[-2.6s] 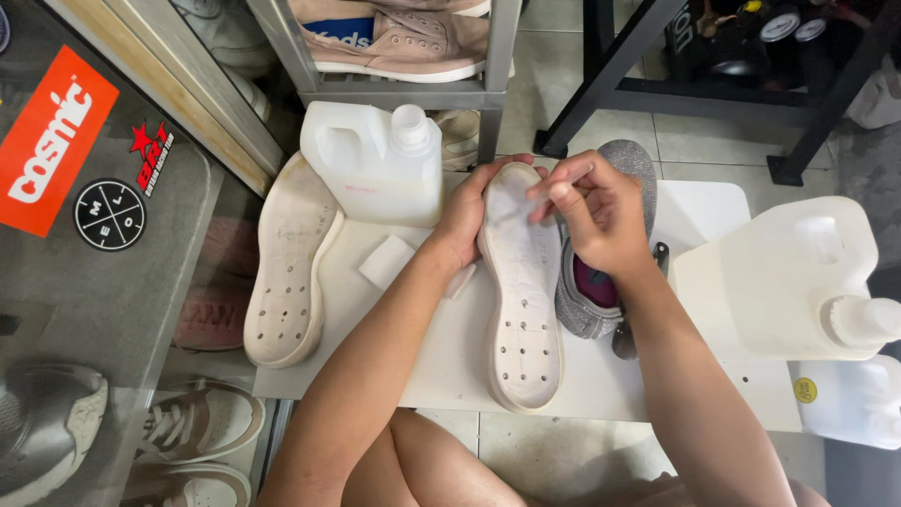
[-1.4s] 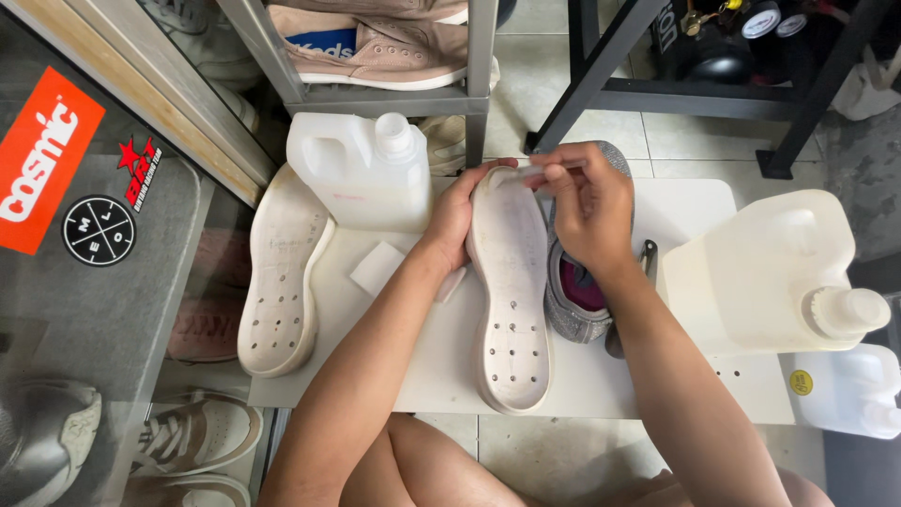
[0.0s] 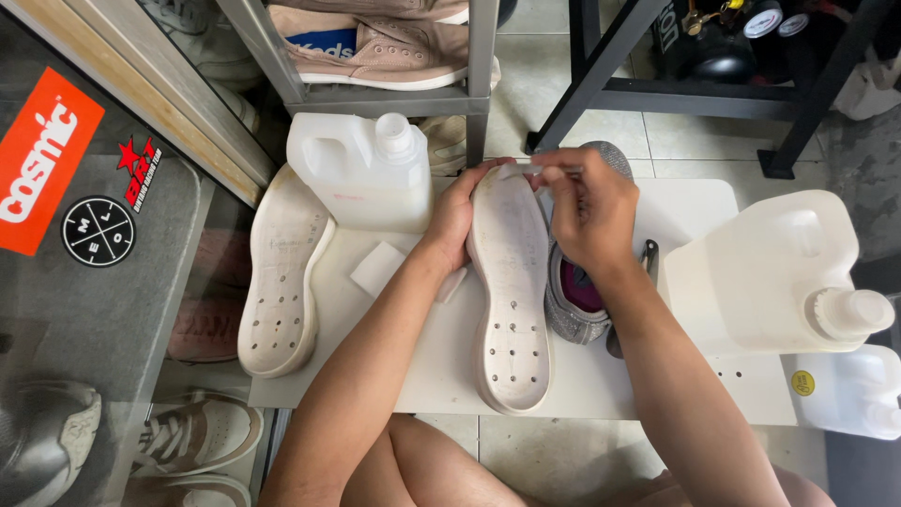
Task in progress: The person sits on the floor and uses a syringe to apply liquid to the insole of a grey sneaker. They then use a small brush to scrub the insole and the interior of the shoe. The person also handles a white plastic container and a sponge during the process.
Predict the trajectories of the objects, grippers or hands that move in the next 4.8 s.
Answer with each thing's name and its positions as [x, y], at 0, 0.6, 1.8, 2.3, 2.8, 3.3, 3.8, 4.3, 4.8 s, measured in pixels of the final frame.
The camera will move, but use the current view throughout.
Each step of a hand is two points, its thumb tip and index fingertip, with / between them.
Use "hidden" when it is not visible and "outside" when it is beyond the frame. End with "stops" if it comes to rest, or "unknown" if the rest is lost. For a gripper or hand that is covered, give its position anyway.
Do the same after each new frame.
small clear-handled brush: [542, 170] [556, 173] [551, 179] [533, 214] [522, 220] [524, 216] [520, 228] [544, 181] [541, 176]
right hand: [554, 170]/[545, 171] [564, 169]/[557, 176] [560, 167]/[545, 190] [541, 184]/[529, 215] [550, 178]/[534, 202] [545, 182]/[534, 202] [537, 195]/[525, 216] [575, 162]/[555, 180] [557, 173]/[540, 186]

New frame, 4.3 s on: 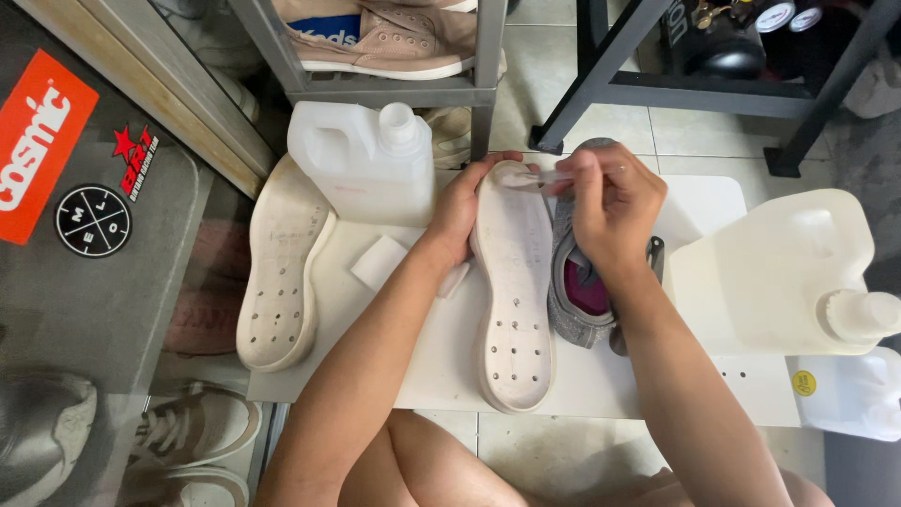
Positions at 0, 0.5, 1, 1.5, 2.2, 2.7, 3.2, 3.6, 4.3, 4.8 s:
small clear-handled brush: [550, 176] [548, 170] [561, 212] [558, 176] [570, 172] [545, 180] [534, 233] [541, 235] [525, 236] [529, 236]
right hand: [583, 156]/[562, 175] [564, 167]/[547, 181] [578, 163]/[557, 198] [573, 163]/[549, 192] [587, 158]/[555, 185] [568, 166]/[545, 192] [537, 196]/[531, 228] [543, 194]/[535, 230] [537, 206]/[525, 232] [534, 207]/[525, 235]

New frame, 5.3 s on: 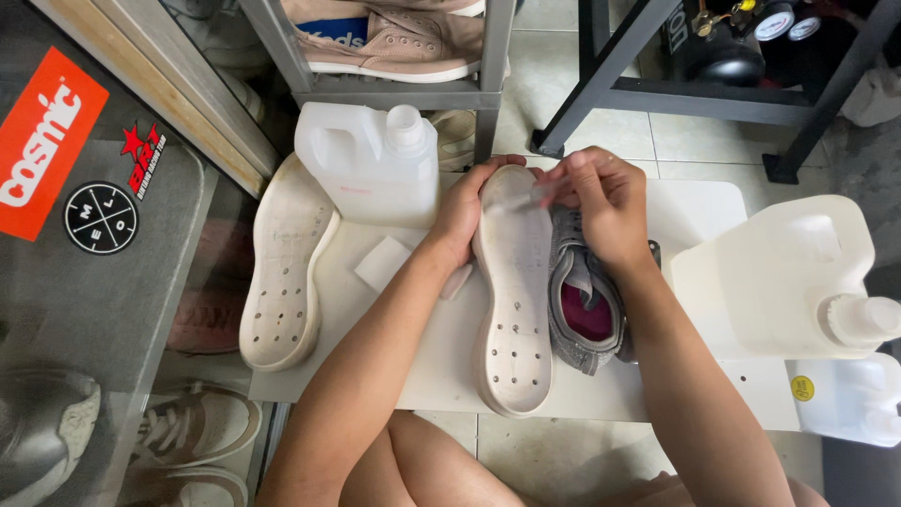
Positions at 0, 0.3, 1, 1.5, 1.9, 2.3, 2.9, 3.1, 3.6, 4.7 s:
white rubber shoe sole: [514, 289] [513, 289] [511, 289] [513, 288] [515, 288] [514, 287] [514, 288] [514, 287] [516, 288] [502, 252]
small clear-handled brush: [545, 192] [532, 248] [527, 226] [549, 170] [574, 152] [563, 155] [567, 161] [562, 163] [571, 172] [589, 165]
left hand: [500, 172]/[526, 164] [503, 173]/[531, 164] [498, 170]/[524, 164] [496, 173]/[522, 167] [498, 164]/[529, 160] [509, 155]/[520, 166] [508, 159]/[515, 164] [500, 163]/[508, 175] [485, 158]/[505, 174] [498, 149]/[539, 160]
right hand: [569, 168]/[548, 191] [543, 212]/[534, 243] [548, 191]/[535, 212] [566, 162]/[556, 169] [601, 159]/[584, 157] [594, 157]/[586, 153] [594, 156]/[587, 151] [588, 159]/[581, 155] [604, 163]/[589, 167] [625, 161]/[598, 171]

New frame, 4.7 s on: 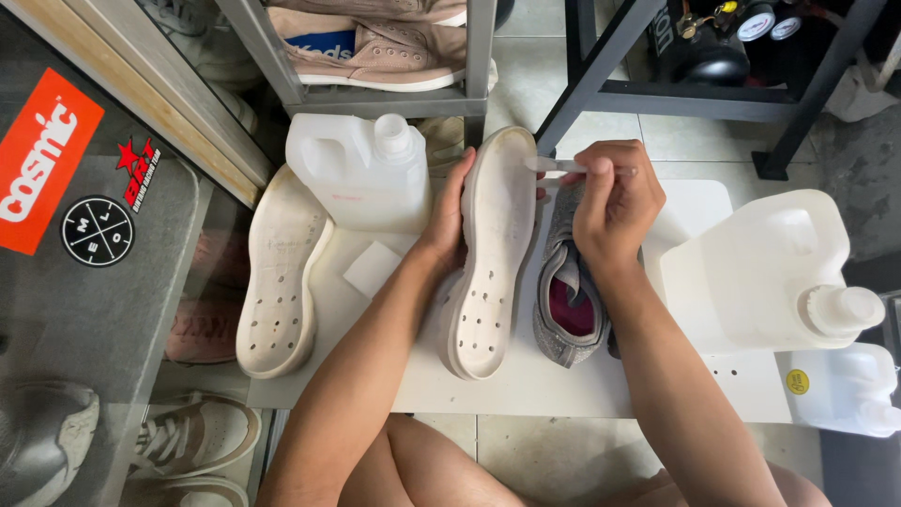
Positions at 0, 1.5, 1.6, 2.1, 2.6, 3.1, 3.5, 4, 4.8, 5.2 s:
small clear-handled brush: [573, 166] [541, 211] [536, 246] [523, 234] [538, 195] [572, 149] [538, 172] [536, 177] [583, 160] [568, 190]
left hand: [486, 153]/[526, 163] [463, 159]/[525, 166] [466, 161]/[528, 168] [466, 154]/[531, 163] [474, 148]/[527, 156] [471, 149]/[533, 156] [472, 152]/[534, 165] [486, 146]/[540, 165] stops
right hand: [607, 161]/[582, 172] [558, 191]/[541, 215] [536, 213]/[528, 248] [548, 208]/[530, 234] [565, 179]/[539, 203] [588, 157]/[561, 158] [573, 168]/[548, 180] [573, 163]/[549, 177] [588, 155]/[569, 171] [599, 156]/[575, 192]

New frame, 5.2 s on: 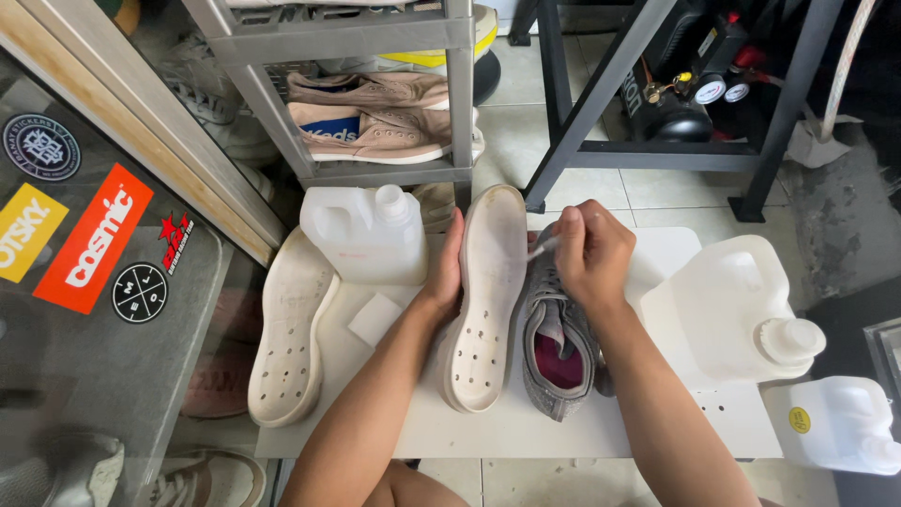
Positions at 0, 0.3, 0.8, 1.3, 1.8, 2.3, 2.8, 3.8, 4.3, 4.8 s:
white rubber shoe sole: [486, 299] [494, 276] [489, 259] [492, 244] [495, 242] [496, 241] [499, 246] [503, 249] [504, 247] [499, 242]
small clear-handled brush: [549, 244] [568, 201] [542, 274] [546, 247] [545, 247] [536, 242] [507, 279] [510, 310] [532, 274] [535, 255]
left hand: [477, 207]/[528, 222] [488, 243]/[509, 244] [477, 218]/[520, 226] [469, 224]/[511, 238] [474, 222]/[514, 234] [475, 220]/[519, 234] [481, 223]/[515, 238] [486, 218]/[521, 238] stops
right hand: [572, 214]/[556, 245] [580, 216]/[562, 216] [560, 240]/[542, 273] [545, 245]/[533, 263] [544, 252]/[528, 265] [541, 246]/[523, 257] [516, 278]/[504, 296] [499, 313]/[500, 337] [532, 256]/[527, 278] [541, 246]/[536, 263]

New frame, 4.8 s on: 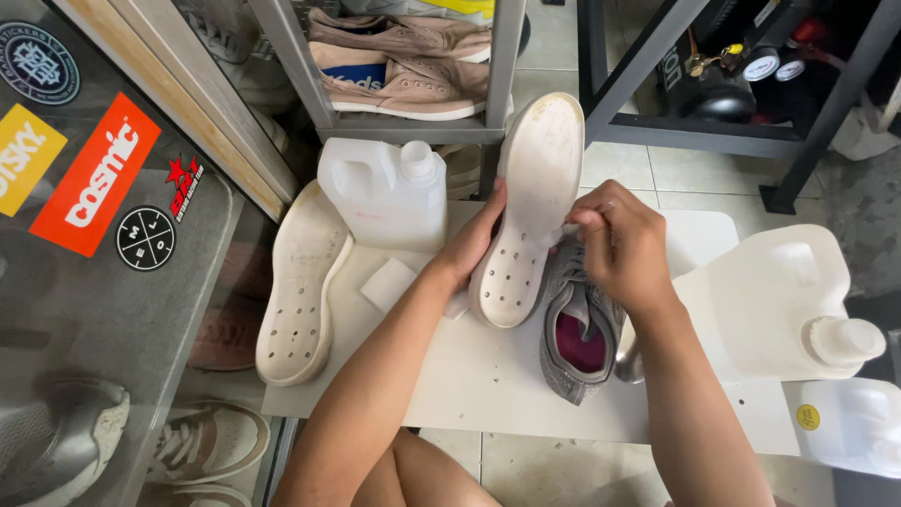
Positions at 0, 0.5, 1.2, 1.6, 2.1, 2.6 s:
small clear-handled brush: [570, 228] [567, 233] [567, 222] [566, 206] [529, 261] [521, 276]
right hand: [578, 219]/[569, 237] [592, 219]/[576, 234] [567, 229]/[562, 236] [567, 221]/[558, 227] [552, 242]/[541, 263] [541, 255]/[529, 279]

